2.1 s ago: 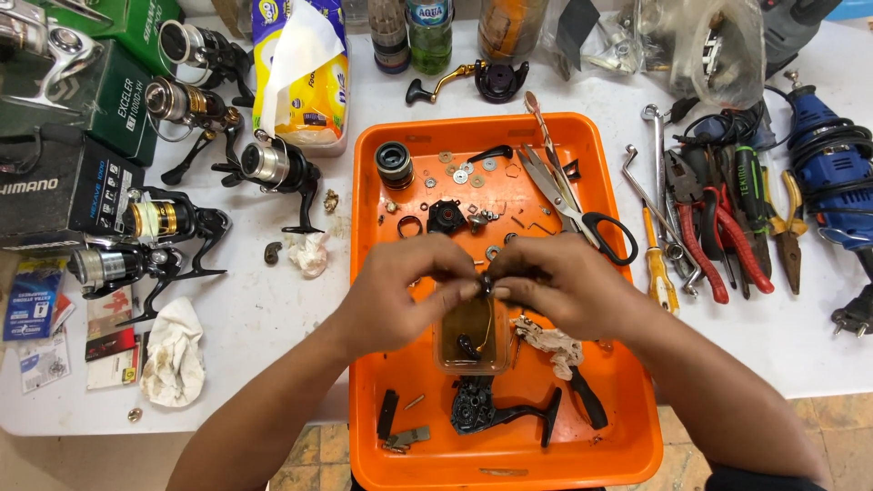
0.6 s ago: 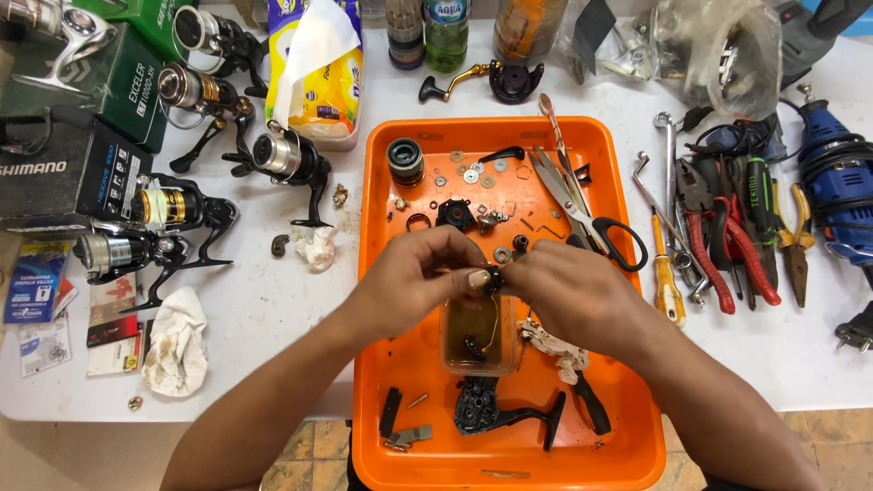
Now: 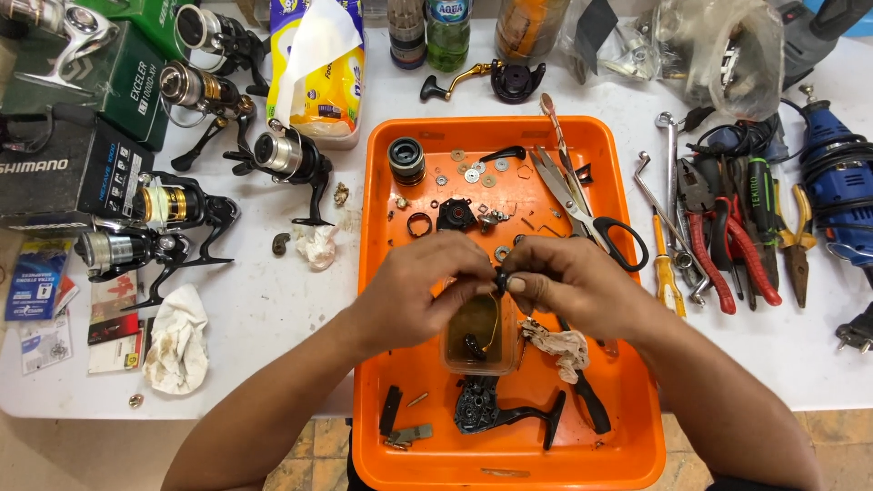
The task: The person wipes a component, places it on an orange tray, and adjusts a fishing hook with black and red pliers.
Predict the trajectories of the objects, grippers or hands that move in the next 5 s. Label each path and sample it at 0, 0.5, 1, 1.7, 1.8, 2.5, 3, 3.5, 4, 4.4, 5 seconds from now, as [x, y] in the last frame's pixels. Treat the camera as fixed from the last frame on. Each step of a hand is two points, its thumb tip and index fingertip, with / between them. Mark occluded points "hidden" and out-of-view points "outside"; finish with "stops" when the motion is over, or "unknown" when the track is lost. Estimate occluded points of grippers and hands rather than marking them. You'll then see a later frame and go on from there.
small round black reel part: [499, 281] [498, 280] [496, 273] [502, 268] [502, 271] [496, 264] [500, 268] [493, 257] [497, 270] [503, 290] [482, 310]
left hand: [490, 279]/[498, 274] [489, 277]/[492, 266] [483, 274]/[487, 268] [490, 279]/[488, 250] [486, 276]/[487, 250] [485, 261]/[497, 242] [498, 283]/[504, 254] [484, 261]/[493, 241] [484, 273]/[497, 269] [479, 296]/[492, 290] [454, 356]/[453, 348]
right hand: [511, 282]/[501, 284] [512, 282]/[502, 277] [507, 277]/[496, 277] [515, 272]/[512, 278] [524, 260]/[521, 277] [512, 279]/[510, 274] [517, 255]/[517, 277] [507, 273]/[504, 266] [505, 274]/[500, 259] [502, 299]/[493, 272] [494, 323]/[480, 300]

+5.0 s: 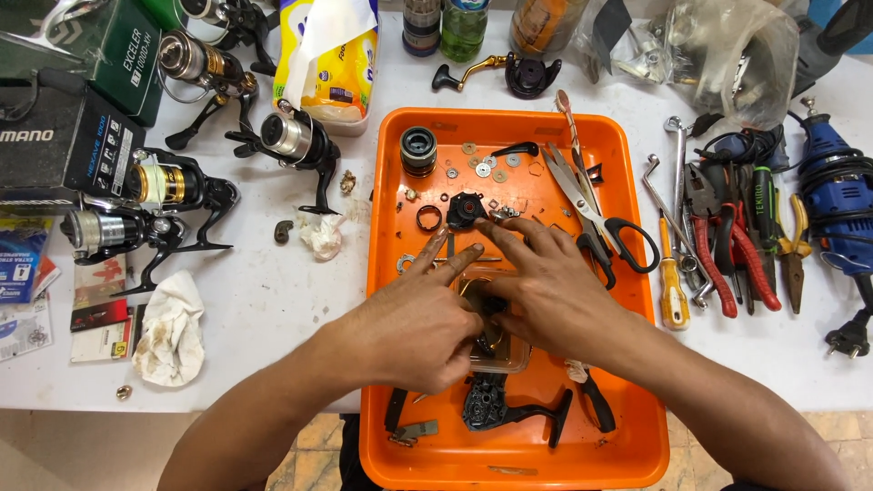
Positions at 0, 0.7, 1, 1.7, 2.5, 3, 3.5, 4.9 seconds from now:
small round black reel part: [491, 306] [528, 299] [536, 299] [507, 317] [513, 307] [513, 304] [497, 288] hidden
left hand: [465, 352]/[460, 343] [453, 343]/[459, 340] [460, 322]/[466, 313] [457, 319]/[461, 312] [488, 320]/[505, 277] [509, 309]/[516, 283] [491, 300]/[503, 268] [480, 267]/[498, 226]
right hand: [501, 318]/[488, 296] [523, 319]/[534, 278] [531, 318]/[542, 279] [502, 330]/[505, 299] [517, 325]/[506, 288] [532, 306]/[504, 283] [518, 301]/[525, 287] [545, 300]/[542, 290]

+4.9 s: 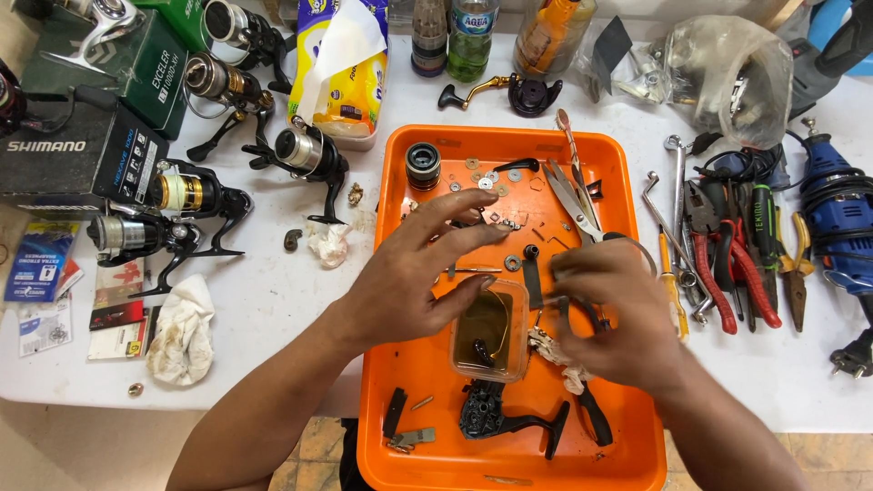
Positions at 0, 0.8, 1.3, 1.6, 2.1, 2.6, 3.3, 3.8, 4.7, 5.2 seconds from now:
small stained crumpled tissue: [557, 356] [557, 356] [557, 356] [557, 356] [540, 279] [499, 278] [526, 296] [530, 273] [566, 257] [624, 261]
left hand: [487, 273]/[504, 234] [483, 319]/[485, 296] [483, 317]/[488, 293] [486, 316]/[495, 290] [501, 309]/[515, 263] [491, 273]/[480, 262] [516, 297]/[526, 276] [505, 310]/[519, 251] [502, 278]/[507, 251] [483, 268]/[488, 246]
right hand: [550, 307]/[546, 297] [541, 199]/[541, 192] [542, 189]/[547, 180] [569, 356]/[575, 332] [558, 293]/[553, 284] [527, 288]/[523, 265] [528, 284]/[519, 278] [539, 276]/[534, 261] [567, 259]/[545, 240] [603, 262]/[624, 268]

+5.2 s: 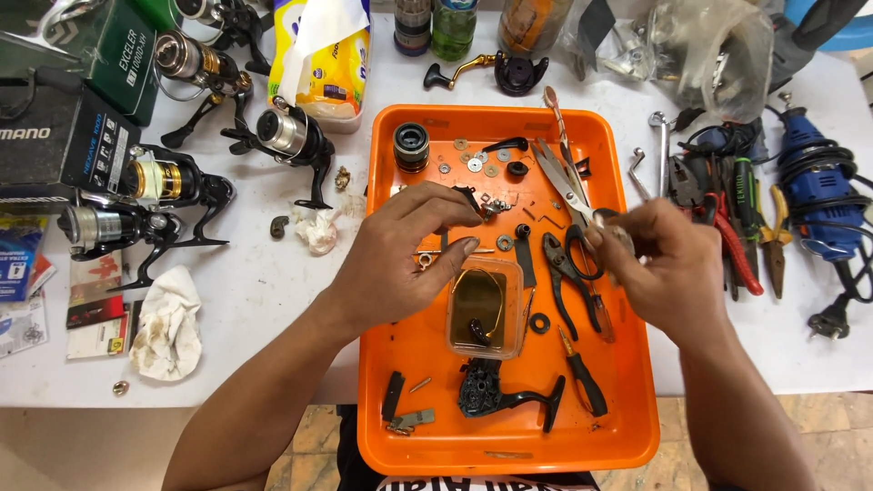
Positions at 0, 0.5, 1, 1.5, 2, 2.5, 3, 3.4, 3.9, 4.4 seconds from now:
small stained crumpled tissue: [611, 232] [585, 342] [599, 361] stops
curved gold bail wire with black end: [495, 315] [495, 315] [495, 315] [487, 318] [512, 306] [545, 315] [543, 320] [548, 322] [519, 305] [518, 296]
left hand: [474, 243]/[478, 222] [481, 277]/[484, 255] [468, 263]/[471, 247] [467, 258]/[470, 245] [481, 318]/[485, 301] [481, 331]/[483, 306] [506, 374]/[522, 330] [518, 368]/[516, 340] [509, 337]/[506, 311] [501, 316]/[499, 293]
right hand: [590, 235]/[611, 240] [574, 348]/[582, 322] [481, 293]/[479, 284] [509, 295]/[500, 297] [531, 296]/[523, 294] [529, 256]/[517, 249] [520, 263]/[513, 266] [523, 266]/[518, 273] [550, 339]/[514, 298] [534, 290]/[522, 294]

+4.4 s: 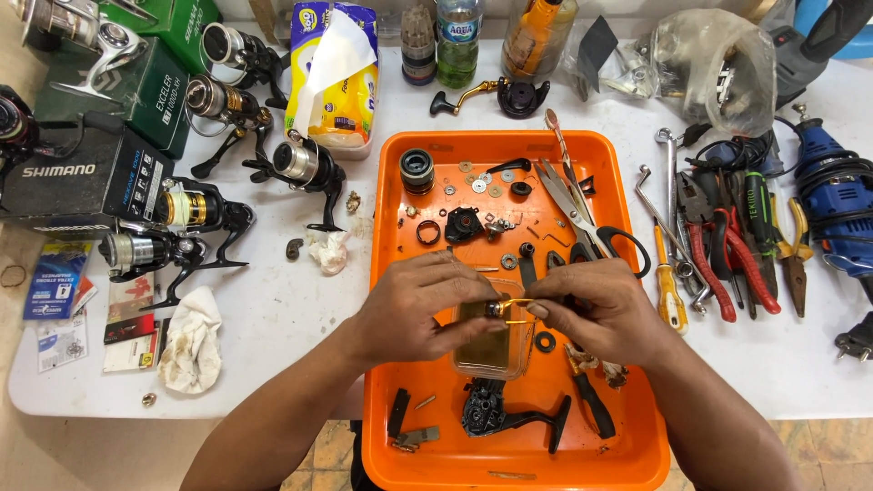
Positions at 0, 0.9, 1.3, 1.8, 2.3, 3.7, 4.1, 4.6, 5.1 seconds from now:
curved gold bail wire with black end: [520, 306] [523, 317] [524, 315] [536, 329] [547, 338] [522, 307] [524, 310] [542, 340] [539, 311]
left hand: [499, 324]/[498, 302] [495, 308]/[498, 294] [494, 305]/[497, 294] [493, 312]/[492, 299] [490, 304]/[495, 293] [497, 317]/[498, 309] [491, 304]/[494, 293] [491, 298]/[496, 279] [502, 329]/[491, 269]
right hand: [530, 299]/[519, 303] [529, 291]/[513, 292] [531, 287]/[516, 287] [531, 289]/[517, 283] [531, 289]/[512, 283] [532, 298]/[526, 292] [531, 286]/[513, 281] [529, 285]/[505, 286] [540, 270]/[524, 274]

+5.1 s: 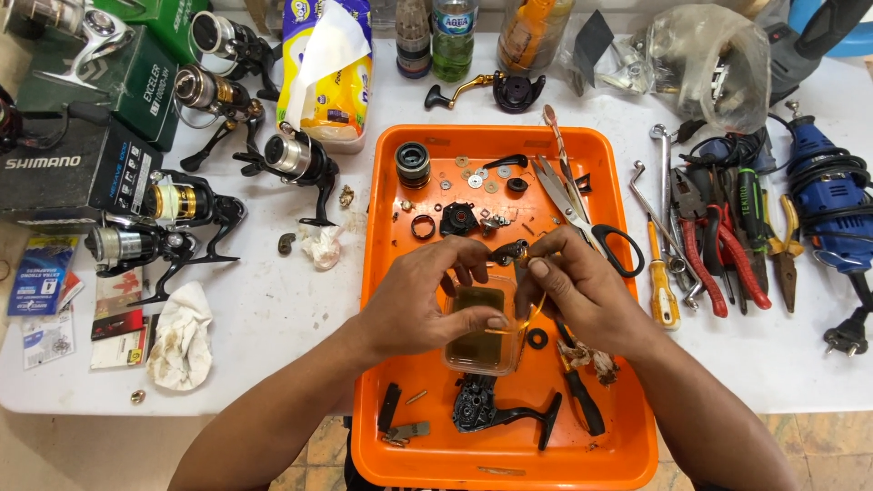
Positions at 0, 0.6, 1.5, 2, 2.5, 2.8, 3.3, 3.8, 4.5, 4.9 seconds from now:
small stained crumpled tissue: [591, 360] [591, 360] [591, 360] [591, 360] [591, 360] [591, 360] [591, 360] [601, 362] [615, 364] [583, 348]
curved gold bail wire with black end: [537, 303] [484, 291] [488, 313] [493, 310] [492, 311] [492, 305] stops
black-handled slip-joint pliers: [562, 325] [562, 325] [562, 325] [562, 325] [562, 325] [562, 325] [562, 325] [551, 270] [550, 277] [553, 277]
black-handled scissors: [585, 225] [585, 225] [585, 225] [585, 225] [585, 225] [585, 225] [585, 225] [575, 215] [548, 225] [548, 225]
left hand: [500, 322]/[489, 262] [456, 246]/[462, 263] [488, 318]/[467, 319] [495, 314]/[468, 319] [496, 308]/[465, 320] [494, 301]/[470, 315] [493, 305]/[468, 317] [494, 308]/[469, 316] [493, 302]/[468, 316] [492, 300]/[468, 315]
right hand: [538, 262]/[522, 266] [518, 286]/[508, 278] [604, 280]/[600, 270] [620, 281]/[622, 265] [596, 317]/[588, 294] [549, 342]/[537, 321] [560, 304]/[573, 292] [551, 319]/[575, 296] [574, 311]/[556, 298] [591, 307]/[542, 280]

